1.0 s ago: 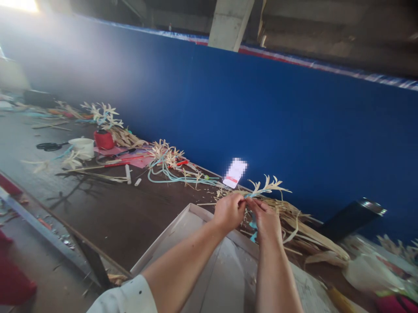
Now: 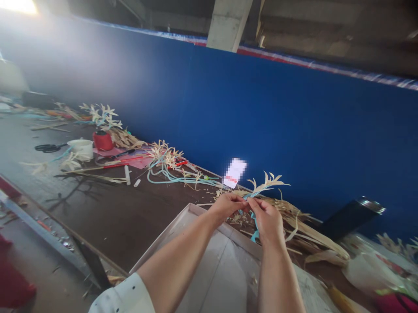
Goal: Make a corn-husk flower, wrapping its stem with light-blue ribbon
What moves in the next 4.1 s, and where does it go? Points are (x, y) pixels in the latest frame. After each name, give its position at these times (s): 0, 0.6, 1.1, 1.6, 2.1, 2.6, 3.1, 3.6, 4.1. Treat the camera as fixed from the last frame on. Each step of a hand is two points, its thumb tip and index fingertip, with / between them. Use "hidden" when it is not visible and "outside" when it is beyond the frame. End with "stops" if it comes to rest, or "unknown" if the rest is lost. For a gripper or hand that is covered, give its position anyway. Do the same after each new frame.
light-blue ribbon: (255, 229) (254, 230) (248, 228) (243, 228) (243, 228) (243, 228) stops

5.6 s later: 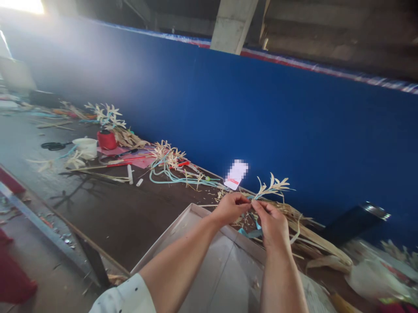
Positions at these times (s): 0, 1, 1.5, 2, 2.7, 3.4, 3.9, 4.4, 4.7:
corn-husk flower sprig with light-blue stem: (268, 190) (265, 187) (270, 192) (260, 187) (262, 184) (258, 183) (265, 186) stops

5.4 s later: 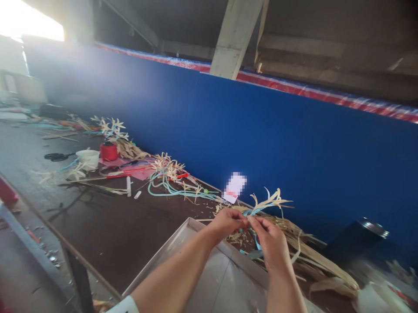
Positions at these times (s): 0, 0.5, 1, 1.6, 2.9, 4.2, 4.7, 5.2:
corn-husk flower sprig with light-blue stem: (268, 203) (265, 202) (264, 200) (270, 205) (261, 201) (260, 198) (260, 199) (249, 197)
light-blue ribbon: (257, 248) (254, 253) (252, 252) (257, 244) (250, 250) (247, 247) (247, 250) (242, 250)
left hand: (251, 222)/(247, 225) (245, 220)/(245, 223) (244, 220)/(245, 224) (252, 222)/(251, 224) (246, 218)/(246, 222) (242, 216)/(242, 221) (242, 207)/(244, 211) (244, 207)/(242, 209)
right hand: (252, 218)/(250, 217) (249, 218)/(247, 215) (248, 216)/(247, 217) (253, 217)/(252, 217) (250, 216)/(249, 217) (250, 217)/(248, 216) (249, 221)/(246, 220) (241, 221)/(239, 221)

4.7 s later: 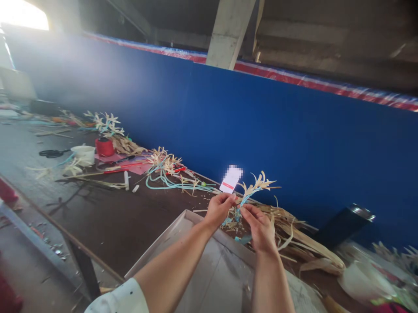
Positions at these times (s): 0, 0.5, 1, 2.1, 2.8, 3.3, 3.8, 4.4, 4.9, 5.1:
corn-husk flower sprig with light-blue stem: (253, 189) (243, 187) (239, 183) (238, 185) (236, 186) (234, 186) (235, 185) (244, 189) stops
left hand: (236, 196)/(238, 200) (238, 196)/(236, 198) (235, 194)/(234, 196) (236, 195)/(231, 195) stops
right hand: (243, 209)/(240, 208) (236, 209)/(233, 210) (237, 207)/(236, 208) (235, 206)/(236, 207) (233, 207)/(234, 208) (232, 207)/(233, 208) (233, 206)/(233, 207) (238, 205)/(239, 206) stops

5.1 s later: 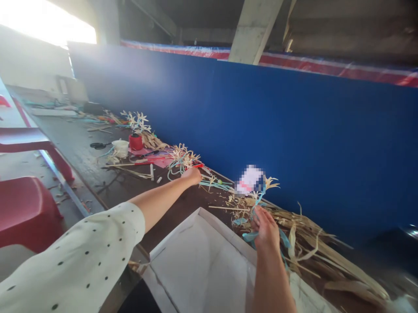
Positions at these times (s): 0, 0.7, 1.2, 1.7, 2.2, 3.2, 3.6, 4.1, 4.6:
small single corn-husk flower: (212, 181) (212, 181) (214, 168) (251, 183) (276, 205) (274, 203) (273, 204) (263, 194) (252, 182)
left hand: (202, 178)/(200, 178) (212, 190)/(207, 187) (210, 178)/(210, 180) (239, 189)/(240, 188) (254, 203)/(257, 204) (254, 207)/(260, 204) (252, 206)/(257, 205) (250, 202)/(253, 202) (247, 197)/(246, 200)

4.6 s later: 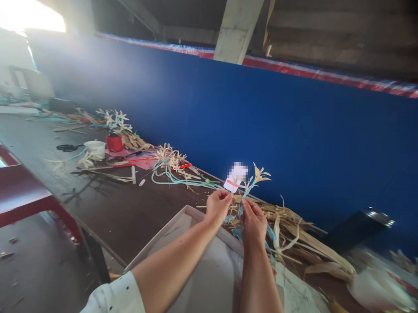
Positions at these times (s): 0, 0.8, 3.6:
small single corn-husk flower: (237, 178) (244, 185) (242, 183)
left hand: (233, 194)/(233, 197) (238, 199)/(240, 202) (240, 199)/(240, 207)

